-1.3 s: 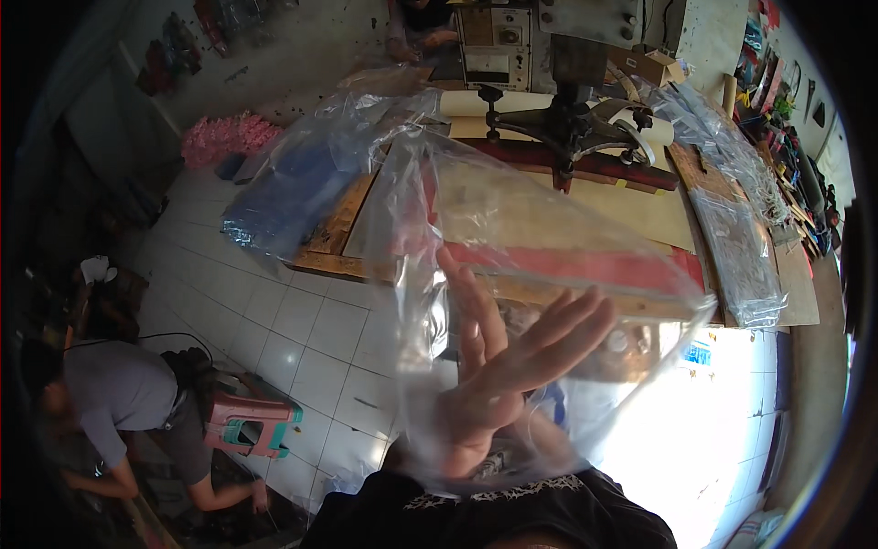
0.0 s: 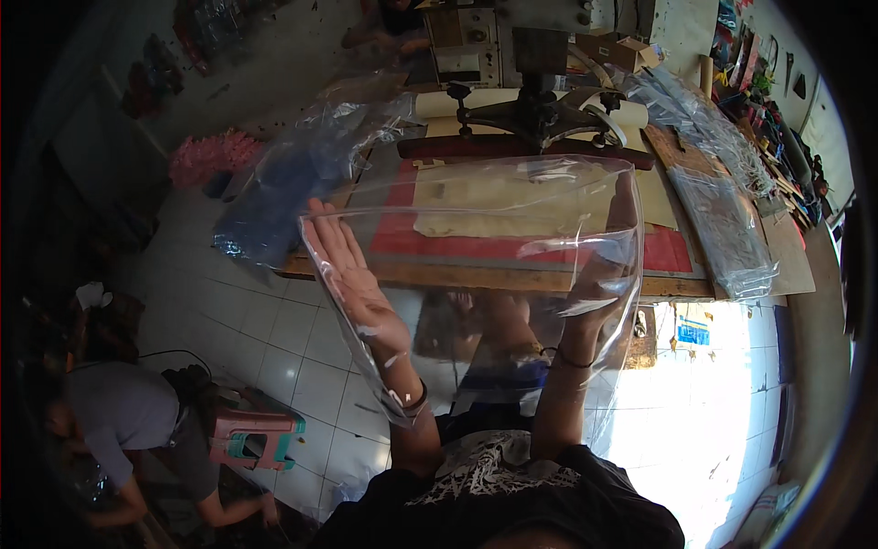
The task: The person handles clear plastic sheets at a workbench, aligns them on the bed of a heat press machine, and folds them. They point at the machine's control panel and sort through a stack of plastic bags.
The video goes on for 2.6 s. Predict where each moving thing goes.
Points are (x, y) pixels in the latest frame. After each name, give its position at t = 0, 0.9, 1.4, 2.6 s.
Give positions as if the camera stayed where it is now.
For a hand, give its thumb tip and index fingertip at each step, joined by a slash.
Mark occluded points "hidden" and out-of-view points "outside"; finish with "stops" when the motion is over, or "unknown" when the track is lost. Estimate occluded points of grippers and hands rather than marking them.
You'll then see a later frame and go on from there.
clear plastic bag: (473, 274) (490, 312) (504, 305) (517, 307)
left hand: (333, 281)/(305, 214) (431, 299)/(404, 227) (439, 277)/(409, 212) (479, 249)/(472, 210)
right hand: (637, 235)/(637, 182) (565, 276)/(563, 230) (595, 273)/(586, 221) (582, 254)/(586, 218)

